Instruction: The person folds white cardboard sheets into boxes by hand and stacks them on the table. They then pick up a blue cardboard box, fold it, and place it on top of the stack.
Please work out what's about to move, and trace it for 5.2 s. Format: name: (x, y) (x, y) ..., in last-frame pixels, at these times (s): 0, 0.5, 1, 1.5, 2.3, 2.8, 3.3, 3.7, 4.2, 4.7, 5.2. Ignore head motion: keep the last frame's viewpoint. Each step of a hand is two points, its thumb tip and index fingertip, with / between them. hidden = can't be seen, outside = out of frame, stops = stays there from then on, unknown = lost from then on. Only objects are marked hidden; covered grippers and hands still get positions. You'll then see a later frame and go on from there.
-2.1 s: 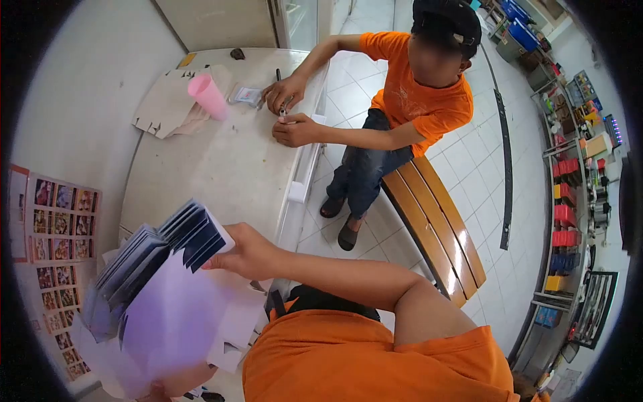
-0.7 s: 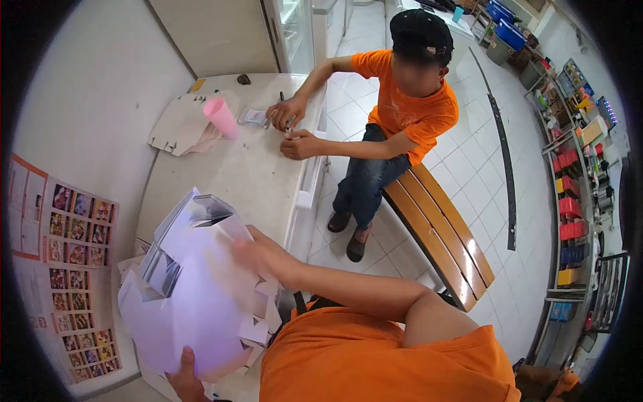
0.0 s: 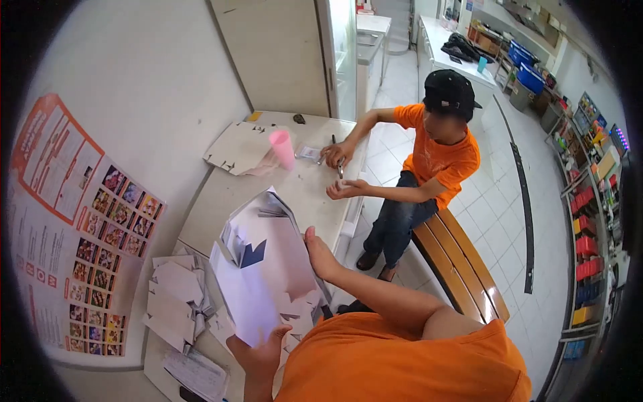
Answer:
stack of white and blue cardboard box blanks: (266, 271) (267, 276) (258, 295) (286, 310) (247, 328) (170, 306) stops
stack of white and blue cardboard box blanks: hidden (228, 337) (228, 337) (228, 337) (228, 337) (228, 337) (259, 326) (247, 329) (252, 331) (252, 350) (259, 336)
left hand: (286, 325)/(250, 316) (240, 318)/(228, 311) (298, 328)/(275, 320) (260, 342)/(251, 332) (209, 359)/(203, 350) (145, 335)/(137, 346) (238, 343)/(226, 353) (232, 358)/(225, 355) (228, 363)/(226, 356) (237, 366)/(231, 359) (227, 347)/(222, 341)
right hand: (296, 231)/(289, 239) (317, 231)/(303, 243) (278, 286)/(271, 257) (273, 280)/(265, 297) (256, 290)/(237, 304) (250, 299)/(256, 283) (273, 296)/(283, 290) (277, 308)/(271, 301) (276, 302)/(275, 296) (241, 347)/(222, 337) (243, 328)/(236, 321)

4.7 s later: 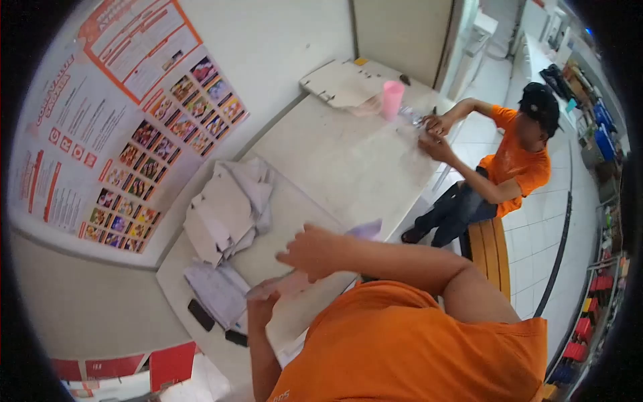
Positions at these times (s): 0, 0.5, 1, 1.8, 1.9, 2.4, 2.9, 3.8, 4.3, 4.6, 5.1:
stack of white and blue cardboard box blanks: (301, 279) (317, 267) (320, 267) (318, 270) (318, 270) (324, 276) (321, 273) (313, 277) (315, 286) (314, 292) (310, 293)
left hand: (279, 293)/(275, 283) (282, 269)/(275, 261) (282, 258)/(283, 252) (287, 263)/(286, 261) (289, 257)/(287, 257) (306, 257)/(287, 258) (255, 258)/(277, 269) (296, 261)/(290, 242) (325, 271)/(309, 255) (325, 266)/(307, 247) (307, 269)/(300, 270)
right hand: (308, 272)/(289, 256) (305, 254)/(297, 245) (300, 247)/(299, 245) (282, 262)/(286, 256) (285, 250)/(288, 246) (299, 253)/(310, 249) (307, 267)/(304, 244) (308, 252)/(292, 228) (325, 264)/(322, 253) (319, 279)/(312, 248) (298, 255)/(312, 249)

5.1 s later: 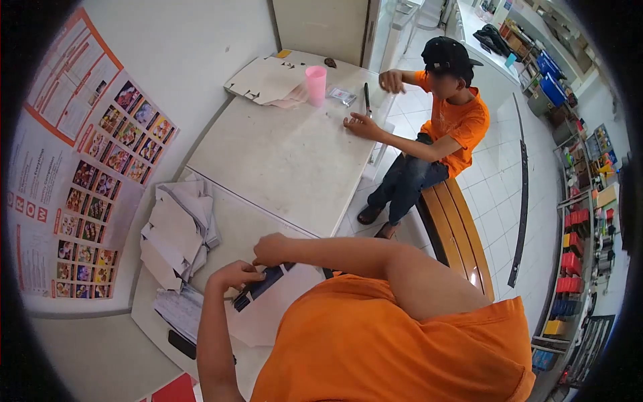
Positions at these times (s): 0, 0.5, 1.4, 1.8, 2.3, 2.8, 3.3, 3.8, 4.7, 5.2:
stack of white and blue cardboard box blanks: (273, 296) (273, 296) (259, 270) (248, 250) (249, 244) (250, 242) (269, 234) (276, 233) (259, 177) (259, 160)
left hand: (262, 274)/(258, 276) (277, 265)/(259, 269) (213, 292)/(194, 288) (246, 298)/(231, 277) (225, 291)/(199, 264) (216, 276)/(197, 261) (292, 263)/(284, 265) (246, 240)/(242, 233) (219, 156)/(197, 148) (270, 169)/(268, 170)
right hand: (251, 262)/(264, 253) (256, 256)/(276, 252) (272, 239)/(272, 236) (263, 210)/(264, 210) (295, 171)/(271, 189) (290, 186)/(277, 211) (292, 202)/(272, 204) (264, 210)/(252, 223) (284, 178)/(293, 159) (291, 187)/(290, 181)

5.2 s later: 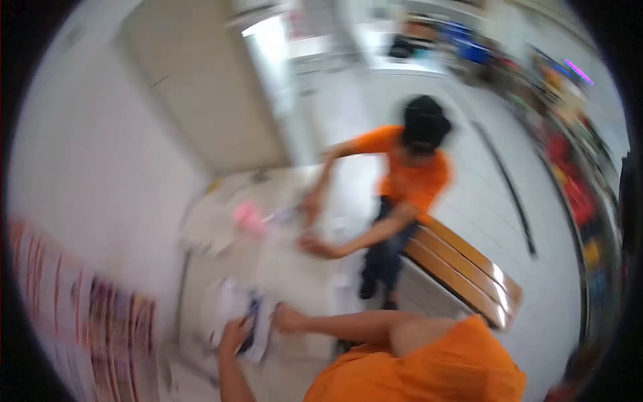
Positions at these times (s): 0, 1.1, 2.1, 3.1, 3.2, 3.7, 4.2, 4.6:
blue cardboard box with white inside: (253, 327) (391, 393) outside outside outside outside outside outside
left hand: (250, 320)/(249, 318) (322, 396)/(327, 383) outside outside outside outside outside outside
right hand: (277, 325)/(274, 318) outside outside outside outside outside outside outside

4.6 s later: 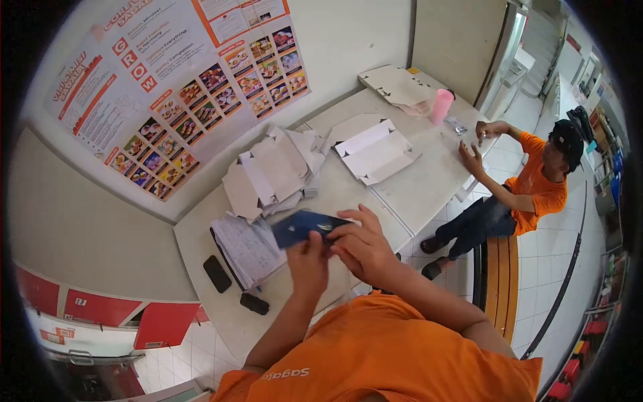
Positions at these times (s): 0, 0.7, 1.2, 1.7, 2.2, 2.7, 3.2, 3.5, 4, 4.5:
blue cardboard box with white inside: (313, 231) (347, 291) (336, 241) (341, 249) (332, 209) (325, 213) stops
blue cardboard box with white inside: hidden hidden hidden hidden hidden (363, 127) (365, 178) (383, 219) (387, 220) (399, 296)
left hand: (312, 226)/(325, 235) (350, 289)/(347, 259) (354, 270)/(334, 243) (333, 279)/(320, 245) (338, 251)/(316, 230) (320, 249)/(293, 234) (360, 218)/(355, 218) (348, 207)/(359, 204) (379, 226)/(389, 230) (387, 294)/(387, 281)
right hand: (336, 249)/(339, 243) (365, 284)/(364, 275) (353, 250)/(344, 250) (345, 236)/(342, 222) (394, 176)/(381, 162) (379, 125)/(377, 125) (400, 222)/(401, 212) (384, 273)/(394, 265) (406, 279)/(410, 278) (418, 279)/(428, 263)

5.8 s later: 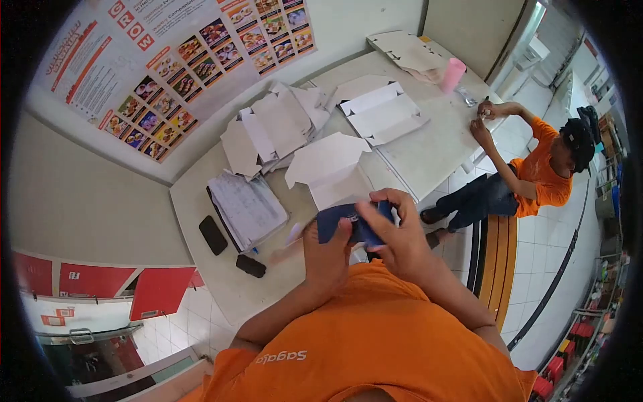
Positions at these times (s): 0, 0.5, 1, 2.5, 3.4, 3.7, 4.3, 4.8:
blue cardboard box with white inside: (350, 223) (337, 213) (350, 216) (364, 250) (359, 234) (406, 197) (336, 161) (341, 169)
left hand: (343, 216)/(346, 205) (319, 219)/(341, 206) (337, 215)/(348, 202) (352, 252)/(343, 213) (334, 304)/(331, 243) (377, 255)/(379, 216) (318, 208)/(311, 186) (319, 208)/(315, 200)
right hand: (370, 235)/(361, 202) (351, 233)/(340, 201) (351, 243)/(345, 209) (369, 252)/(365, 231) (410, 238)/(400, 208) (396, 181)/(401, 168) (357, 169)/(367, 158) (366, 168)/(370, 160)

